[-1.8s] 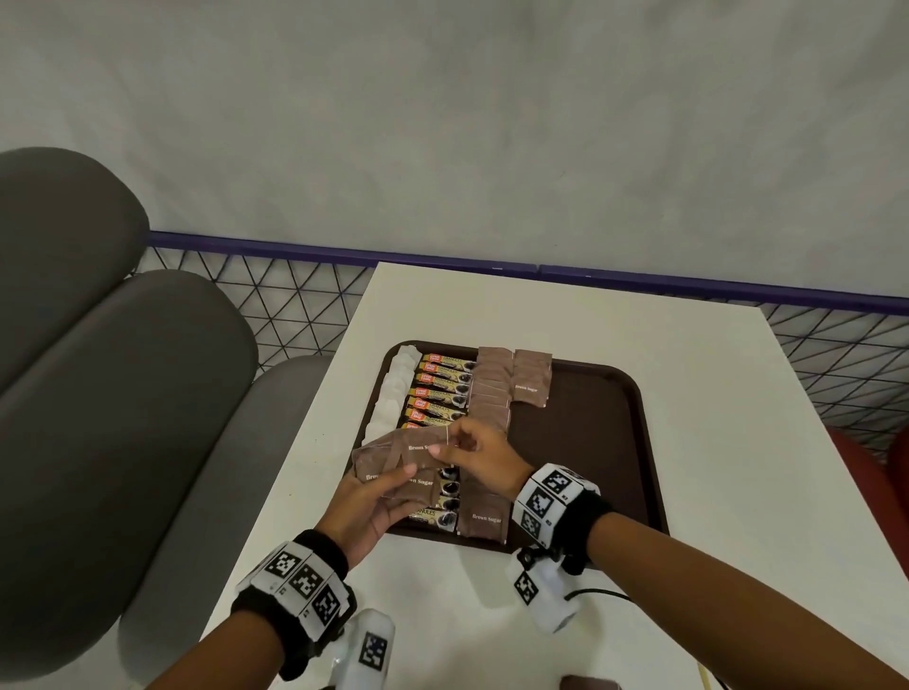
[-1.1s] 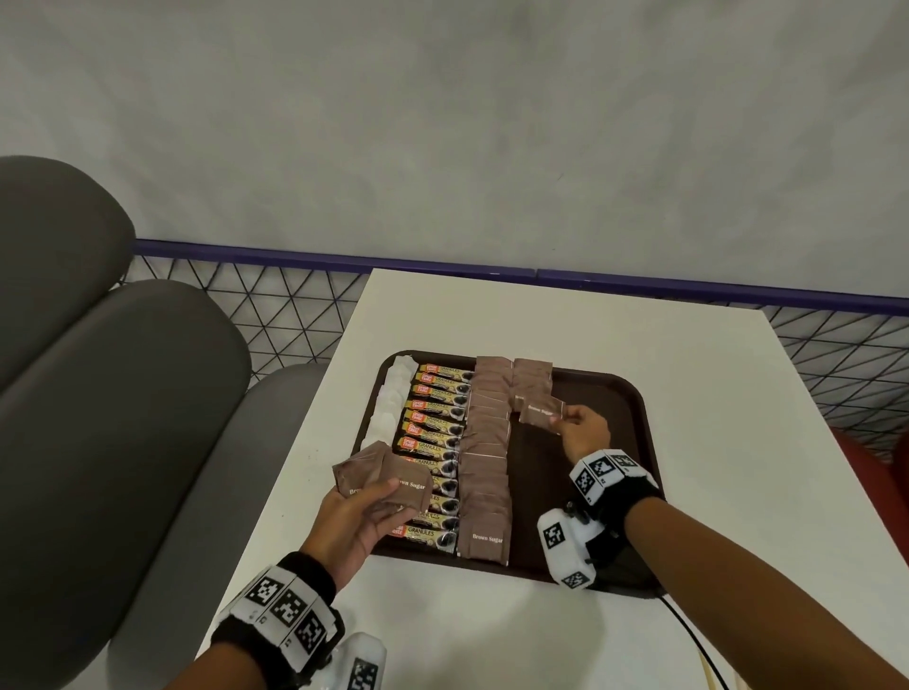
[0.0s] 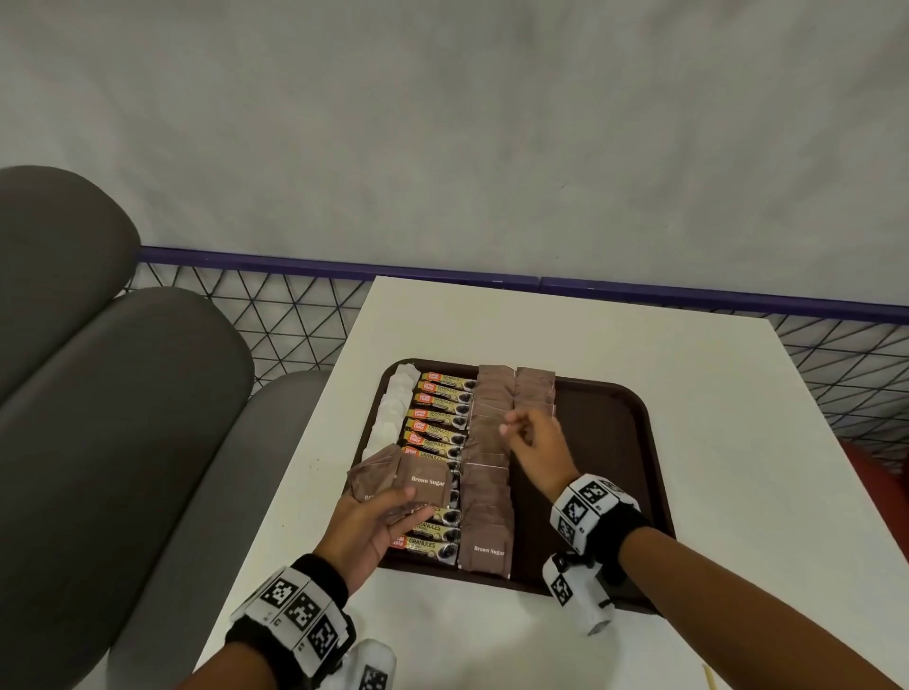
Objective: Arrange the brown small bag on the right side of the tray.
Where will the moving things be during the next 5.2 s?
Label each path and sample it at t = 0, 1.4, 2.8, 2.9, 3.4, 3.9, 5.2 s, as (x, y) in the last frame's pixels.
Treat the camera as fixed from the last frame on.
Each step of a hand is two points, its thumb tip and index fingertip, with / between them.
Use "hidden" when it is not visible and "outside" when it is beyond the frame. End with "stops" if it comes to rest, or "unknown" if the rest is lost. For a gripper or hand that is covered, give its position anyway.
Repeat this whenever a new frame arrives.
first bunch of brown sugar packets: (398, 478) (394, 479) (391, 491) (389, 493) (382, 504) (379, 483) (408, 493)
brown sugar packet: (425, 479) (534, 425) (533, 429) (533, 429) (533, 429) hidden hidden
brown sugar packet: hidden (418, 468) (431, 470) (428, 472) (524, 440) (534, 437) (536, 440)
left hand: (416, 493)/(414, 453) (408, 479)/(404, 448) (416, 489)/(416, 460) (411, 488)/(409, 460) (397, 501)/(409, 480) (395, 483)/(396, 462) (429, 488)/(429, 463)
right hand: (501, 427)/(503, 422) (546, 432)/(552, 429) (441, 471)/(453, 472) (442, 472)/(454, 468) (540, 448)/(546, 446) (544, 443)/(553, 440) (451, 485)/(456, 478)

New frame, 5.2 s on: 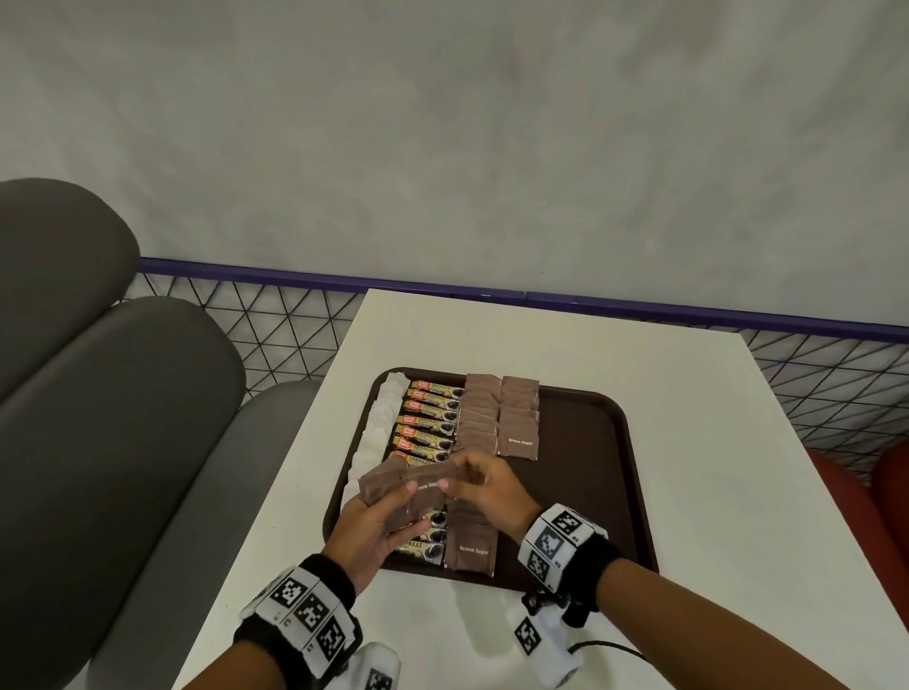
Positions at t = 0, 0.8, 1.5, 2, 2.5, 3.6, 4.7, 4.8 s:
brown sugar packet: (432, 481) (518, 452) (515, 445) (518, 448) hidden hidden hidden hidden
brown sugar packet: hidden (407, 476) (417, 477) (428, 480) (516, 448) (515, 454) (518, 447) hidden
brown sugar packet: hidden hidden hidden hidden hidden (417, 479) (478, 462) (513, 453)
left hand: (417, 485)/(417, 463) (405, 481)/(402, 457) (407, 479)/(407, 455) (416, 483)/(412, 457) (403, 499)/(413, 474) (405, 481)/(408, 461) (413, 491)/(421, 475) (405, 490)/(412, 472)
right hand: (438, 484)/(443, 477) (524, 453)/(534, 455) (523, 439)/(546, 426) (428, 487)/(432, 478) (521, 455)/(522, 453) (525, 448)/(552, 435) (487, 469)/(485, 472) (523, 465)/(519, 461)

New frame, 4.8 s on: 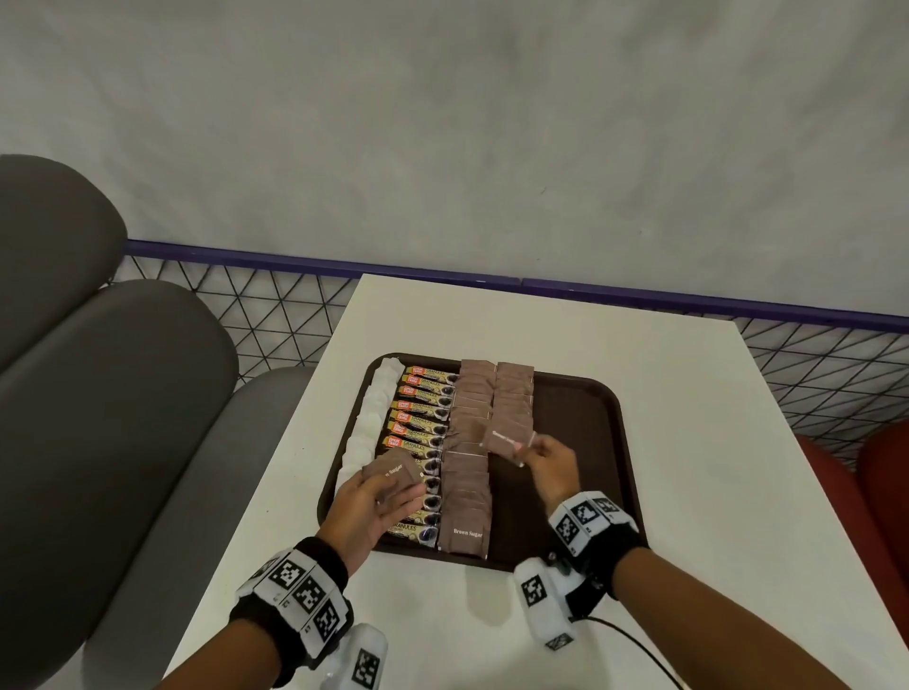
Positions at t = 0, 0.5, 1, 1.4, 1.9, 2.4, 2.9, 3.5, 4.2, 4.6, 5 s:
first bunch of brown sugar packets: (393, 474) (388, 465) (392, 462) (407, 461) (479, 444) (509, 457) stops
left hand: (399, 474)/(407, 456) (391, 467)/(400, 454) (393, 462)/(402, 449) (408, 468)/(414, 455) (417, 483)/(419, 464) (396, 498)/(404, 483) (418, 545)/(426, 530) outside outside outside outside
right hand: (517, 450)/(513, 446) (520, 447)/(528, 446) (523, 439)/(535, 430) (422, 465)/(423, 455) (488, 450)/(494, 446) (511, 460)/(523, 461) (517, 454)/(537, 438) outside/(550, 631) outside/(538, 674) outside/(513, 676) outside

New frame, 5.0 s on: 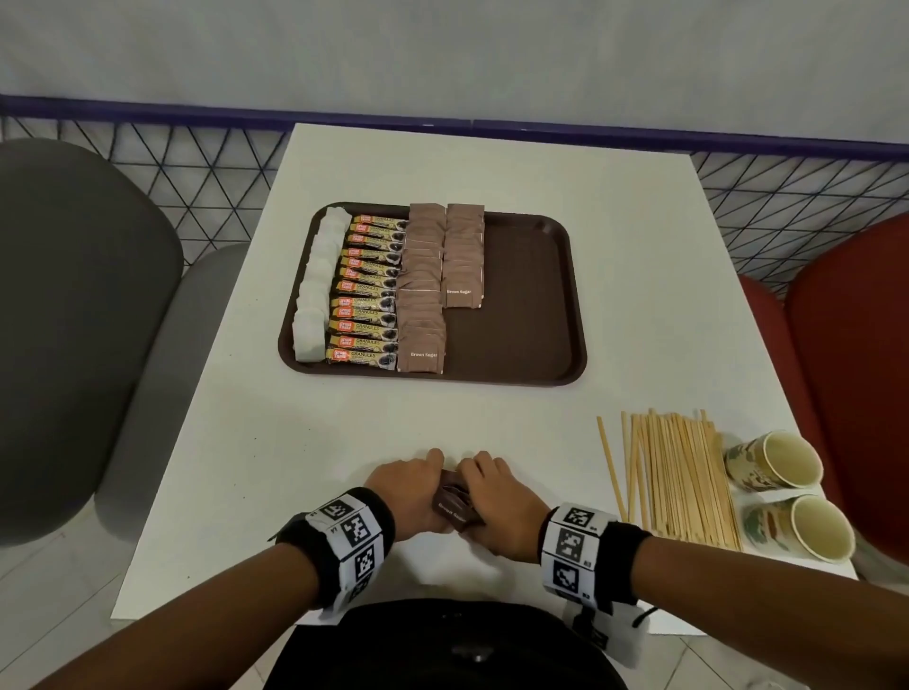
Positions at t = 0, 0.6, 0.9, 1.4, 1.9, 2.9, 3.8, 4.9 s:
second bunch of brown sugar packets: (454, 501) (438, 405) (405, 382) (380, 369) (392, 358) (362, 362) (356, 340) (351, 341)
brown sugar packet: hidden hidden hidden (392, 351) (415, 337) (462, 306) (461, 298) hidden
brown sugar packet: hidden hidden hidden hidden hidden hidden (387, 341) (462, 315)
left hand: (454, 518)/(437, 473) (414, 353)/(401, 346) (393, 330)/(447, 366) (392, 351)/(415, 348) (393, 330)/(424, 342) (378, 365)/(389, 358) (378, 338)/(380, 326) (366, 355)/(367, 333)
right hand: (459, 528)/(457, 476) (420, 420)/(419, 377) (386, 391)/(383, 351) (407, 372)/(419, 347) (416, 365)/(432, 354) (473, 304)/(487, 297) (387, 360)/(406, 357) (476, 319)/(472, 314)

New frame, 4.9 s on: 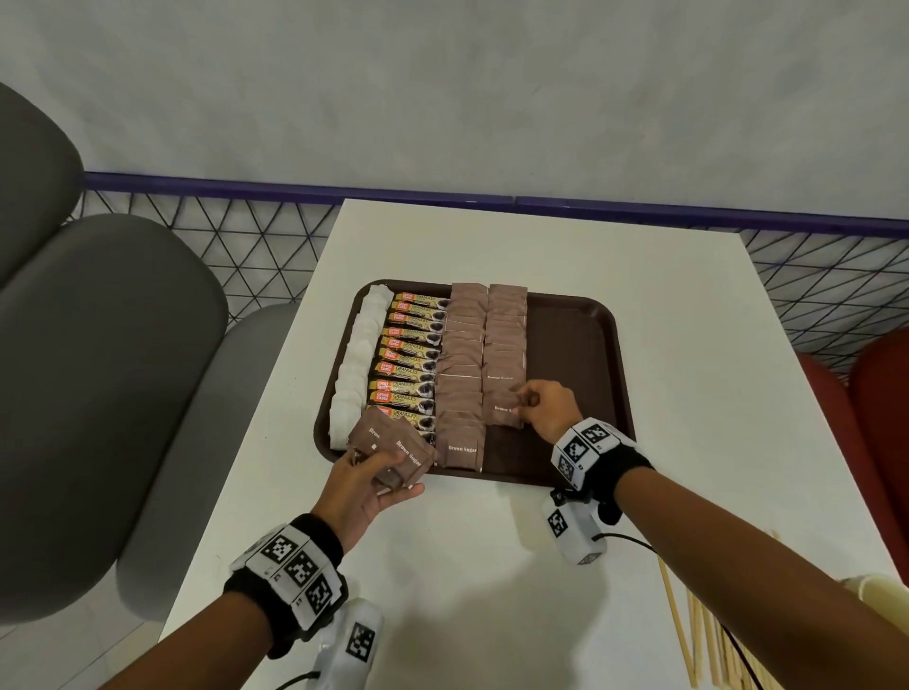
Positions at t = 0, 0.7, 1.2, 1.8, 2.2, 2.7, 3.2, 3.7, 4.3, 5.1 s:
second bunch of brown sugar packets: (391, 447) (399, 440) (399, 456) (397, 459) (397, 457) (403, 455) (396, 465) (388, 457) (402, 451) (387, 467)
brown sugar packet: hidden (424, 444) (437, 442) (507, 422) (504, 421) hidden hidden hidden hidden hidden
brown sugar packet: hidden hidden hidden (405, 451) (408, 448) (417, 445) (449, 434) (510, 434) (505, 435) hidden
brown sugar packet: hidden hidden hidden hidden hidden hidden hidden hidden (414, 448) (447, 433)
left hand: (404, 455)/(405, 428) (414, 448)/(413, 423) (404, 445)/(414, 433) (407, 453)/(405, 435) (402, 454)/(405, 433) (414, 456)/(413, 431) (412, 462)/(414, 432) (399, 456)/(397, 432) (407, 449)/(410, 428) (398, 458)/(412, 447)
right hand: (517, 410)/(514, 406) (480, 403)/(483, 395) (447, 456)/(459, 445) (517, 422)/(521, 414) (514, 421)/(518, 413) (473, 422)/(474, 416) (457, 440)/(462, 429) (508, 440)/(524, 435) (509, 430)/(534, 413) (453, 445)/(457, 439)

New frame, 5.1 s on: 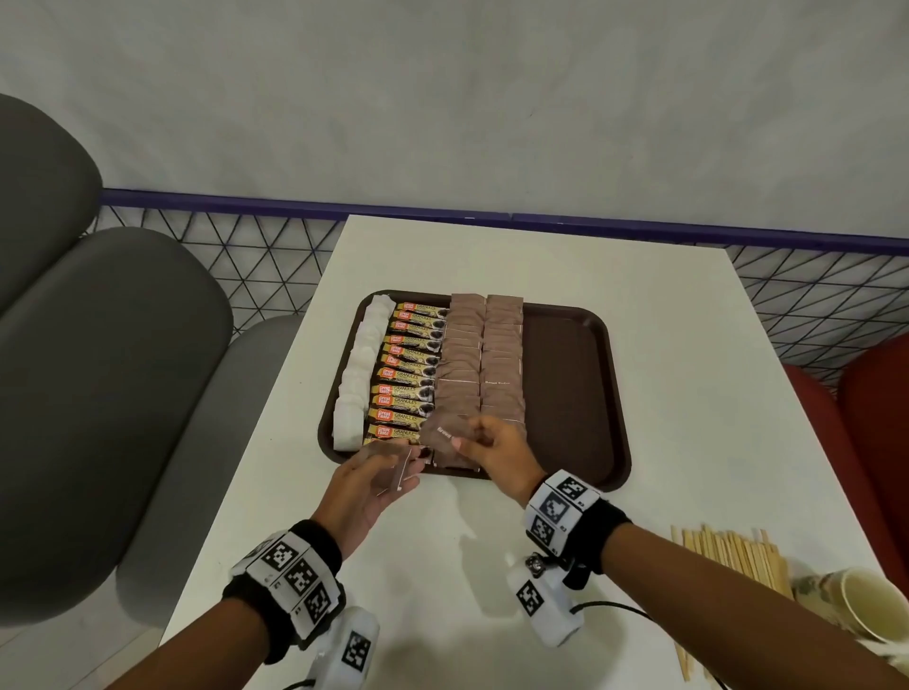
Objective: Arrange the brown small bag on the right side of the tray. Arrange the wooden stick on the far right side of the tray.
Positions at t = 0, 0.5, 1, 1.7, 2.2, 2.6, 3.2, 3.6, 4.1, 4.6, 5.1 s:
second bunch of brown sugar packets: (389, 464) (391, 456) (405, 445) (450, 426) (502, 452) stops
brown sugar packet: (446, 432) (503, 449) (503, 447) hidden hidden hidden hidden hidden hidden hidden hidden
bundle of wooden stir sticks: (731, 569) (731, 569) (731, 569) (731, 569) (731, 569) (731, 569) (731, 569) outside (830, 577) (780, 577) (738, 577)
left hand: (400, 455)/(413, 445) (398, 450)/(408, 436) (405, 446)/(414, 429) (406, 444)/(398, 416) (401, 460)/(404, 440) (457, 502)/(467, 492) (616, 576)/(615, 526) (638, 562)/(622, 513) (646, 561)/(653, 539) (622, 540)/(618, 508) (601, 527)/(602, 529)
right hand: (452, 444)/(456, 438) (508, 446)/(516, 439) (505, 442)/(521, 412) (456, 429)/(463, 433) (511, 454)/(517, 461) (546, 455)/(572, 432) (712, 575)/(785, 581) (701, 575)/(776, 591) (634, 584)/(682, 549) (646, 584)/(651, 555) (630, 565)/(630, 541)

